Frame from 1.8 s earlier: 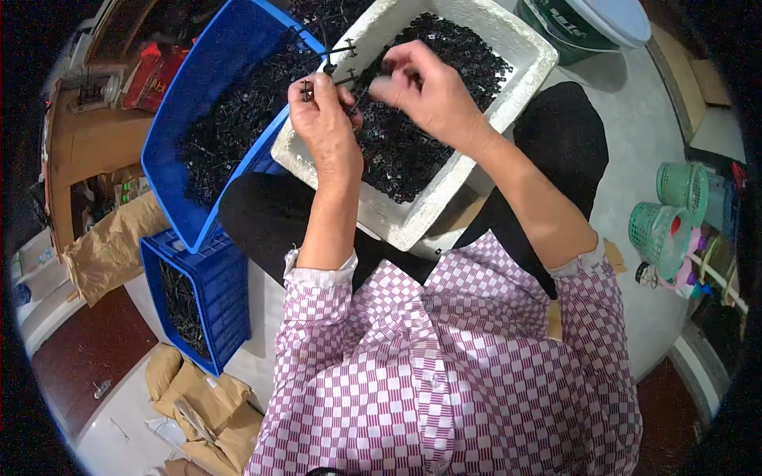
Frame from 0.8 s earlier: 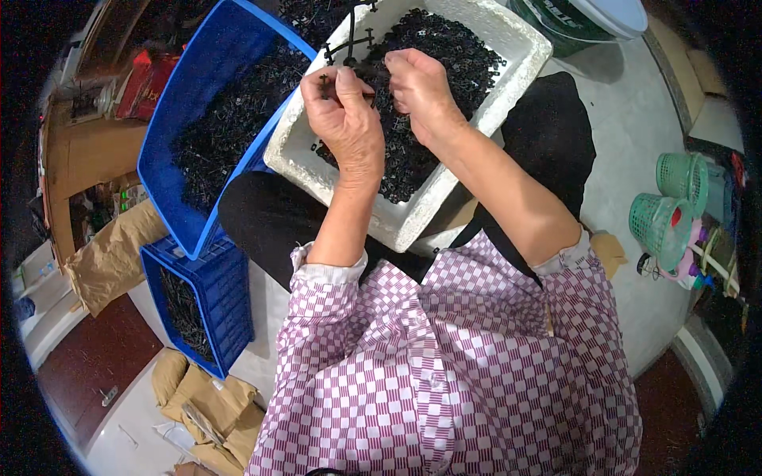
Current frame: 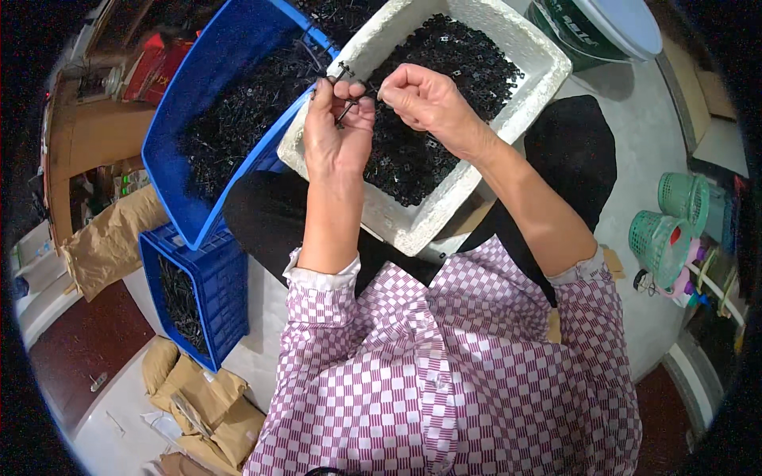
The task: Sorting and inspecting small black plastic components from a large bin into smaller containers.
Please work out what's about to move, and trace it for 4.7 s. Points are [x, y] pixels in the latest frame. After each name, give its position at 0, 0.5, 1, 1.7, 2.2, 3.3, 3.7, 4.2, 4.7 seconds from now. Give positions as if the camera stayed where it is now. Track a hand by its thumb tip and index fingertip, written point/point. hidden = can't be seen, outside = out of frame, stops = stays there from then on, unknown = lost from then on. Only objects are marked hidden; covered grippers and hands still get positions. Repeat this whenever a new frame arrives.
black plastic sprue with small clips: [332, 79] [338, 66] [351, 63] [333, 71] [330, 56] hidden hidden hidden hidden
black plastic sprue with small clips: hidden hidden hidden hidden hidden hidden [356, 60] [377, 83] [368, 84]
left hand: [319, 79]/[327, 84] [326, 77]/[331, 85] [345, 73]/[355, 81] [313, 74]/[327, 74] [330, 73]/[338, 73] outside [354, 32]/[358, 32] [388, 78]/[395, 76] [359, 65]/[384, 68]
right hand: [385, 92]/[384, 98] [378, 115]/[378, 99] [398, 77]/[400, 85] [387, 104]/[388, 107] [382, 105]/[384, 104] [412, 125]/[407, 109] [426, 98]/[433, 95] [428, 92]/[421, 89] [470, 45]/[443, 58]

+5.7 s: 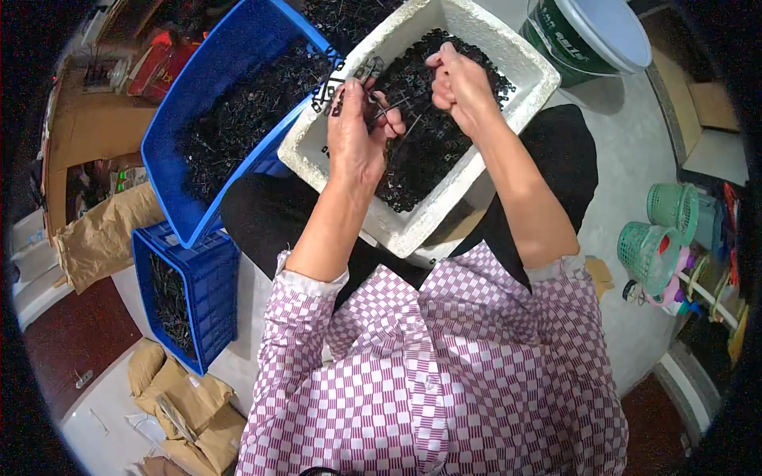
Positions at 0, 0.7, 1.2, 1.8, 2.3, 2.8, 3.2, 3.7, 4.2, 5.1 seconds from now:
black plastic sprue with small clips: [363, 95] [361, 91] [357, 84] [327, 93] [362, 92] [403, 113] [414, 111] [401, 113] [404, 106] [412, 126]
left hand: [352, 80]/[374, 84] [351, 77]/[368, 83] [348, 74]/[364, 80] [295, 83]/[318, 83] [355, 81]/[375, 91] [405, 101]/[416, 117] [420, 102]/[426, 119] [409, 109]/[413, 125] [411, 106]/[415, 120] [420, 116]/[422, 133]
right hand: [440, 55]/[432, 68] [419, 69]/[412, 79] [388, 103]/[389, 100] [401, 96]/[395, 98] [411, 80]/[408, 83] [406, 65]/[411, 67] [428, 54]/[422, 64] [470, 42]/[457, 44] [408, 83]/[406, 77] [452, 52]/[448, 50]

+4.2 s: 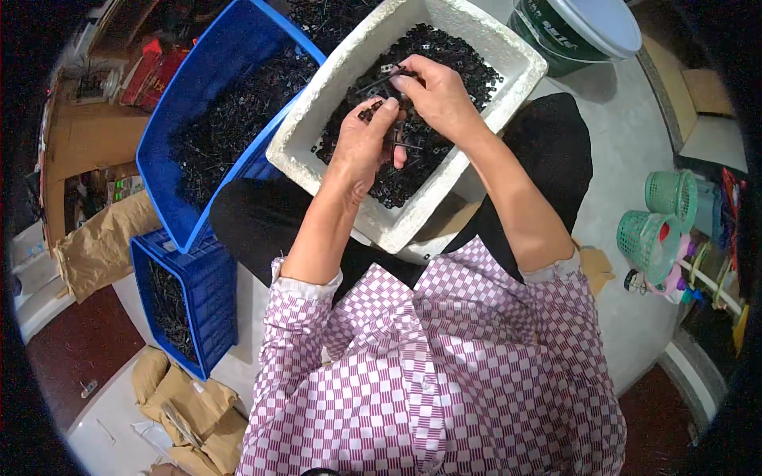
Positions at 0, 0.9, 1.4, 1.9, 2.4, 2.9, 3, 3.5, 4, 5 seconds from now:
black plastic sprue with small clips: [388, 101] [396, 121] [360, 105] [381, 113] [388, 60] [341, 94] [348, 94] [358, 96] [372, 100] [377, 103]
left hand: [394, 100]/[400, 115] [403, 110]/[407, 127] [355, 92]/[368, 102] [389, 107]/[390, 121] [377, 84]/[382, 79] [313, 83]/[323, 87] [324, 82]/[332, 88] [339, 82]/[357, 83] [356, 92]/[365, 99] [374, 97]/[378, 106]
right hand: [392, 79]/[390, 73] [435, 46]/[430, 44] [376, 102]/[373, 101] [400, 77]/[400, 68] [428, 54]/[422, 52] [386, 85]/[385, 88] [381, 85]/[383, 90] [379, 82]/[382, 85] [403, 63]/[396, 71] [394, 68]/[392, 86]

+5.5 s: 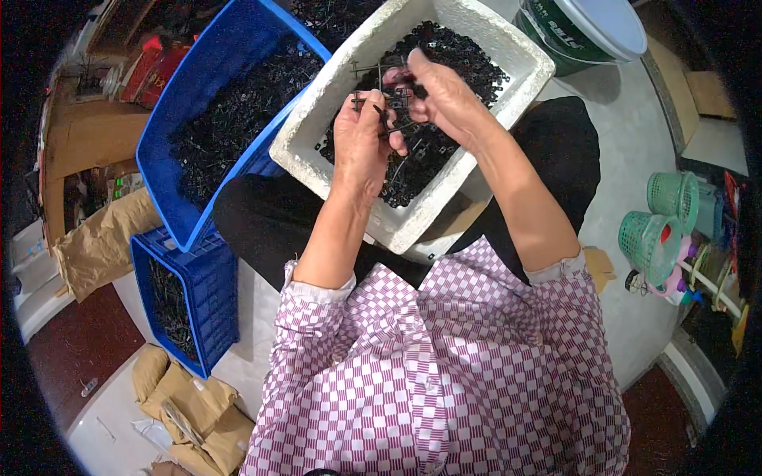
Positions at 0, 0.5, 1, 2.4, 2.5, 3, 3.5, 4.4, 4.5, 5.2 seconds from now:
black plastic sprue with small clips: [383, 101] [395, 103] [383, 97] [362, 70] [362, 71] [364, 63] [389, 60] [375, 56] [380, 57] [318, 67]
left hand: [377, 91]/[383, 101] [394, 98]/[396, 108] [380, 97]/[383, 108] [349, 53]/[356, 63] [350, 51]/[359, 61] [354, 46]/[362, 57] [394, 58]/[395, 69] [368, 48]/[367, 56] [385, 53]/[379, 60] [292, 48]/[304, 56]
right hand: [404, 66]/[398, 82] [426, 57]/[425, 67] [396, 85]/[391, 82] [405, 42]/[400, 50] [381, 71]/[378, 72] [371, 68]/[370, 68] [403, 53]/[400, 51] [372, 84]/[374, 85] [379, 84]/[379, 85] [375, 83]/[369, 84]

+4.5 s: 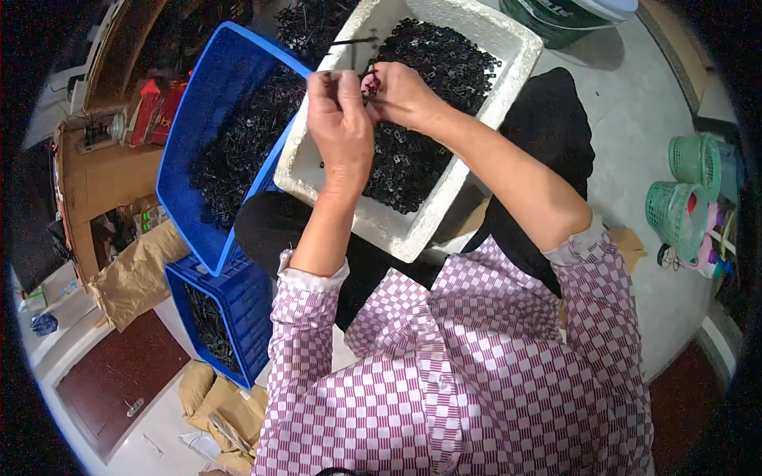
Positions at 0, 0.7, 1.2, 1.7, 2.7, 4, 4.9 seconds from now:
black plastic sprue with small clips: [356, 71] [295, 98] [315, 93] hidden hidden hidden hidden
black plastic sprue with small clips: hidden hidden hidden hidden [360, 78] [328, 100] [349, 104]
left hand: [352, 72]/[350, 79] [266, 85]/[280, 89] [303, 90]/[308, 94] outside [346, 73]/[369, 70] [298, 87]/[315, 83] [321, 90]/[348, 98]
right hand: [366, 95]/[367, 96] [352, 102]/[348, 103] [384, 95]/[382, 93] [424, 84]/[431, 78] [374, 89]/[376, 92] [368, 64]/[350, 95] [400, 35]/[390, 59]

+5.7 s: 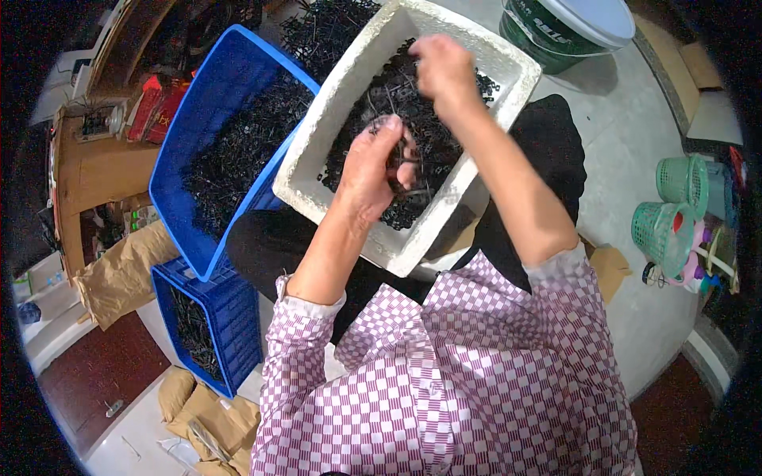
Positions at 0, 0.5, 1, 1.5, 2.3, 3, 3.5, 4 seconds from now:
black plastic sprue with small clips: [395, 131] [380, 128] [369, 127] [388, 130] [380, 128] [360, 125] [355, 124] [360, 118]
left hand: [388, 115]/[400, 134] [377, 124]/[386, 142] [375, 119]/[380, 139] [392, 123]/[392, 142] [373, 114]/[382, 128] [356, 107]/[366, 123] [335, 102]/[353, 111] [345, 104]/[359, 117]
right hand: [423, 32]/[415, 43] [385, 66]/[381, 84] [391, 62]/[389, 74] [406, 51]/[406, 68] [380, 91]/[379, 89] [362, 108]/[363, 117] [365, 93]/[363, 107] [364, 106]/[364, 106]

